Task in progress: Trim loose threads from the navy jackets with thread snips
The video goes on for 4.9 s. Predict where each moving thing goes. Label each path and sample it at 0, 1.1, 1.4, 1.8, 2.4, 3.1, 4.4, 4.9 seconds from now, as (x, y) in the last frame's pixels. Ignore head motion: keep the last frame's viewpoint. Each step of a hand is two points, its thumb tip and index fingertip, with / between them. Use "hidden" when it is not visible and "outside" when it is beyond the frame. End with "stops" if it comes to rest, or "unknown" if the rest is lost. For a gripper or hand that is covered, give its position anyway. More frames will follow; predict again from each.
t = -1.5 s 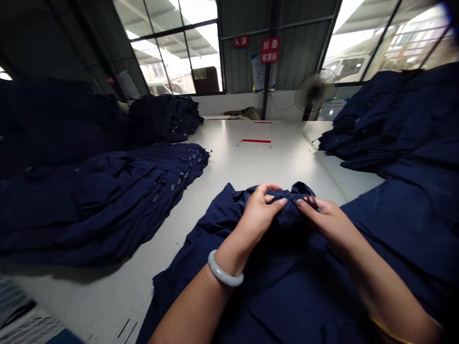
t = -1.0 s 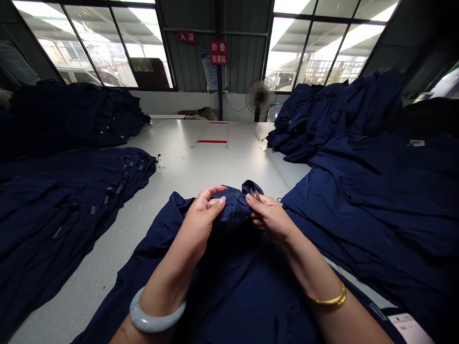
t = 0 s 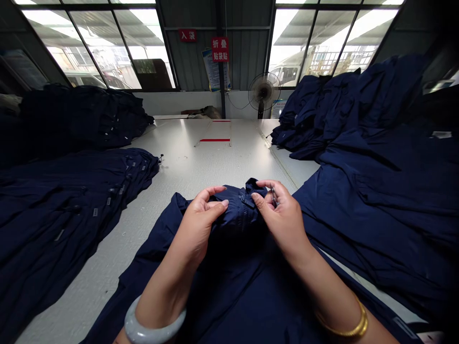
thread snips: (274, 197) (260, 209) (266, 208) (260, 194) (252, 210) (252, 210) (249, 208) (247, 206)
navy jacket: (237, 277) (236, 275) (236, 275) (236, 274) (235, 270) (235, 270) (230, 268) (233, 266)
left hand: (230, 199)/(225, 189) (232, 199)/(227, 188) (234, 201)/(235, 192) (229, 203)/(232, 192) (237, 202)/(234, 189) stops
right hand: (254, 194)/(254, 190) (245, 207)/(244, 210) (251, 201)/(250, 208) (260, 197)/(256, 186) (247, 209)/(250, 208) (246, 208)/(248, 204) (244, 207)/(244, 200) (246, 208)/(245, 206)

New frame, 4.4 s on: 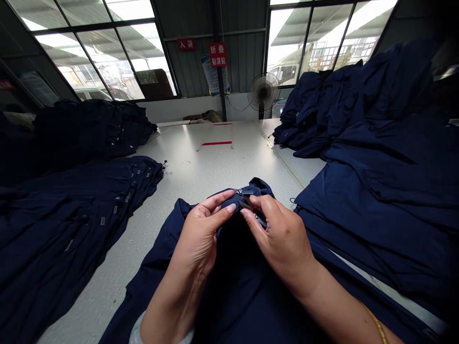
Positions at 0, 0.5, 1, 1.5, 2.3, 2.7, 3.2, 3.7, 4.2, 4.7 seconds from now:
right hand: (248, 211)/(248, 204) (251, 212)/(249, 210) (250, 212)/(250, 213) stops

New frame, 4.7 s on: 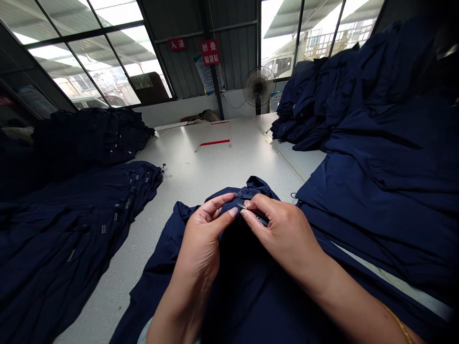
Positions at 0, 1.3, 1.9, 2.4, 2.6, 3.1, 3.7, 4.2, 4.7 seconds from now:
thread snips: (252, 213) (268, 194) (263, 199) (263, 199) (261, 199) (257, 208) (251, 218) (246, 215) (247, 213)
left hand: (239, 208)/(234, 194) (235, 205)/(234, 199) (241, 203)/(245, 214) (242, 203)/(246, 213) (241, 204)/(247, 209) (230, 197)/(237, 203) (231, 199)/(237, 208) (232, 200)/(235, 211) (233, 200)/(236, 212)
right hand: (246, 213)/(246, 214) (253, 193)/(258, 207) (247, 201)/(251, 213) (247, 202)/(253, 215) (247, 202)/(250, 215) (253, 199)/(253, 191) (242, 215)/(245, 215) (242, 214)/(247, 217) (243, 214)/(250, 219)

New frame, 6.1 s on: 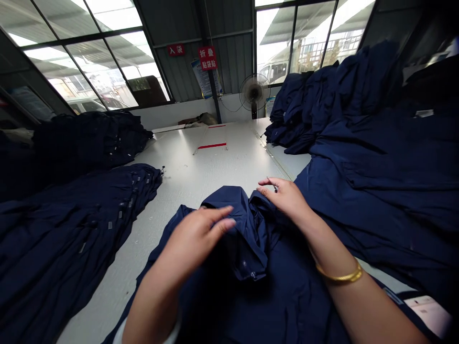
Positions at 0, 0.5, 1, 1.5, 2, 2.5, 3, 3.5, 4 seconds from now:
thread snips: (272, 184) (264, 186) (258, 188) (253, 190) (265, 193) (269, 192) (267, 189) (271, 184) (272, 185)
navy jacket: (244, 282) (235, 299) (230, 304) (238, 310) (244, 314) (233, 285) (231, 276) (237, 268) (234, 272)
left hand: (231, 219)/(234, 208) (176, 230)/(171, 223) (168, 276)/(171, 262) (190, 243)/(185, 246) (219, 221)/(213, 226) (207, 232)/(204, 232) (210, 234)/(198, 225) (196, 227)/(195, 226) (188, 230)/(185, 229)
right hand: (258, 188)/(258, 184) (271, 183)/(273, 184) (227, 203)/(237, 195) (249, 194)/(251, 198) (258, 195)/(260, 200) (257, 192)/(259, 197) (255, 189)/(255, 195) (257, 182)/(261, 189) (258, 186)/(260, 193)

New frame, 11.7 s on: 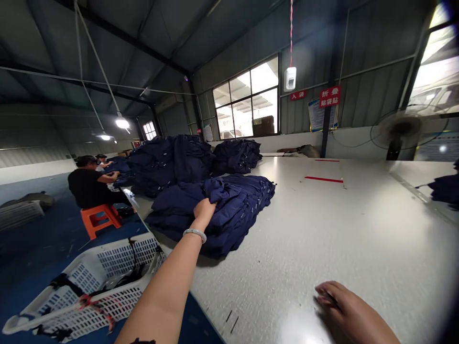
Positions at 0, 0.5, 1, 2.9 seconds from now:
thread snips: (328, 297) (365, 289) (407, 280) hidden
navy jacket: (204, 198) (264, 244) (328, 302) outside
left hand: (215, 197)/(209, 192) (326, 254)/(319, 249) (301, 277)/(287, 242) (318, 267)/(312, 268)

